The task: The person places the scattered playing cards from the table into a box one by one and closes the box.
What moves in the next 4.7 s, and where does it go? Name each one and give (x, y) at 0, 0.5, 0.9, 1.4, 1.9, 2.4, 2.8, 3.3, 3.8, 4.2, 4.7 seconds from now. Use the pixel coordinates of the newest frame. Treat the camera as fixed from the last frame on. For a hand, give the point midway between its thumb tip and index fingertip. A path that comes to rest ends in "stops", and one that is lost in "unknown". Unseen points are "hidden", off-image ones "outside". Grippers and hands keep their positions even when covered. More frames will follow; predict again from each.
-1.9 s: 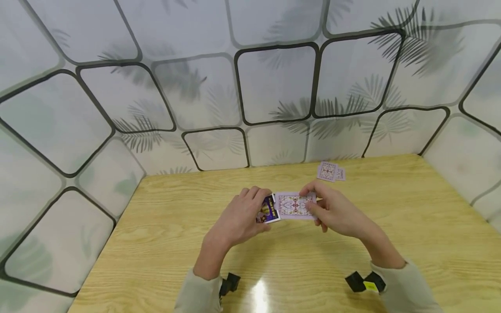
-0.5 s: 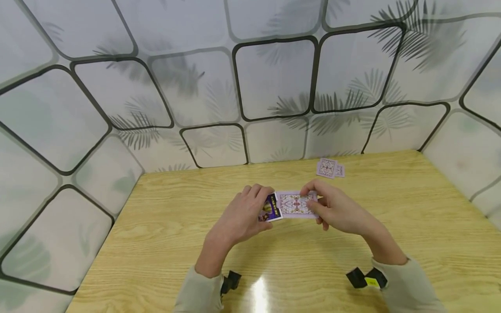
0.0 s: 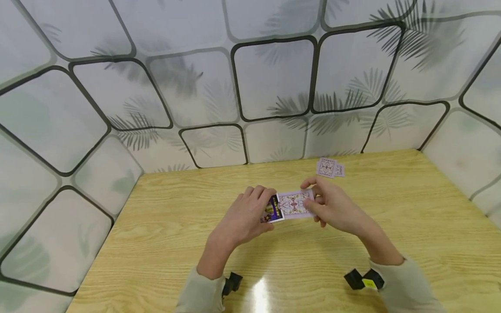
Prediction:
pink-backed playing card: (296, 204) (291, 202) (291, 206) (287, 201) (284, 199) hidden hidden hidden hidden hidden hidden
pink-backed playing card: (326, 168) (326, 168) (326, 168) (326, 168) (326, 168) (326, 168) (326, 168) (324, 167) (326, 170) (324, 184) (324, 202)
right hand: (301, 196) (298, 193) (290, 197) (291, 197) (286, 200) (284, 202) (290, 195) (326, 170) (330, 168) (325, 182) (323, 200)

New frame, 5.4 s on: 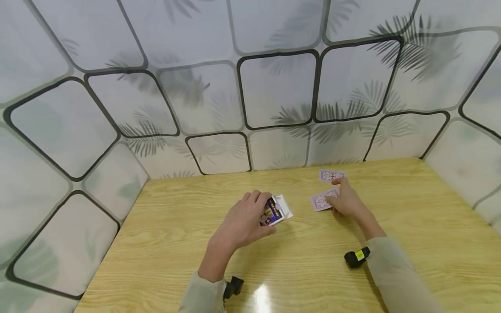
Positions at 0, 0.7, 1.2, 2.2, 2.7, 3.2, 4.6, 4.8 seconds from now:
pink-backed playing card: (326, 199) (325, 182) (313, 179) (300, 200) (300, 201) (300, 201) (296, 204) (296, 204)
right hand: (329, 190) (328, 183) (316, 182) (305, 202) (305, 203) (304, 203) (300, 207) (298, 205)

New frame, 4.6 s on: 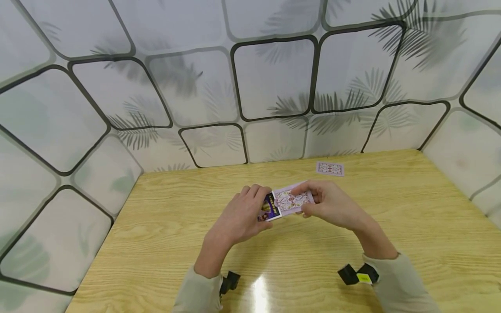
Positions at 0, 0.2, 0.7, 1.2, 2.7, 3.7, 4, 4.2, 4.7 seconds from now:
pink-backed playing card: (293, 199) (293, 199) (291, 197) (289, 196) (281, 199) hidden hidden hidden hidden
right hand: (297, 201) (295, 200) (297, 188) (301, 187) (282, 199) (278, 206) (289, 193) (306, 180) (333, 166)

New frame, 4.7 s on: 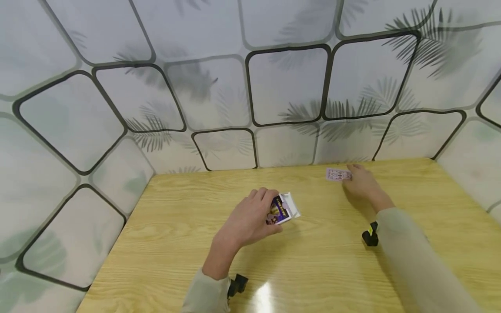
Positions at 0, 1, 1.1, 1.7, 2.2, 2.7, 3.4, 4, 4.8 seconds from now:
pink-backed playing card: (339, 175) (334, 197) (335, 202) (335, 205) (335, 202) (334, 196) (332, 188) (324, 185) (312, 211)
right hand: (344, 172) (338, 199) (339, 205) (340, 208) (340, 200) (339, 192) (336, 187) (330, 183) (314, 202)

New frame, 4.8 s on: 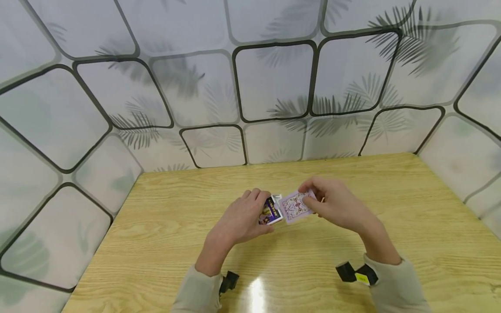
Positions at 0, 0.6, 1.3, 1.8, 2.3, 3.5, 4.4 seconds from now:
pink-backed playing card: (298, 205) (297, 203) (294, 203) (290, 205) (287, 206) (285, 204) (282, 203)
right hand: (301, 197) (300, 194) (298, 193) (290, 197) (286, 198) (286, 191) (281, 198)

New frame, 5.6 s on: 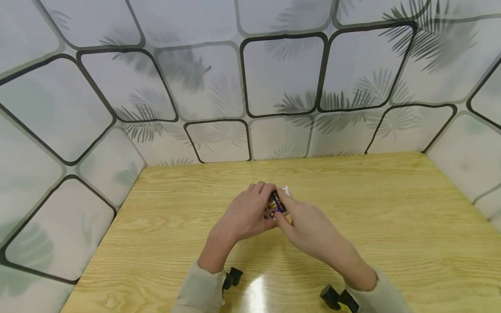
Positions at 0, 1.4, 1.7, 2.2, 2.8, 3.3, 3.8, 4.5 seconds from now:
purple playing card box: (274, 204) (282, 187) (282, 192) (283, 198) stops
left hand: (279, 205) (279, 178) (276, 176) (275, 180) (275, 177) (277, 176) (277, 178) (277, 180)
right hand: (275, 201) (304, 177) (301, 180) (300, 179) (300, 177) (298, 176) (297, 178) (295, 180)

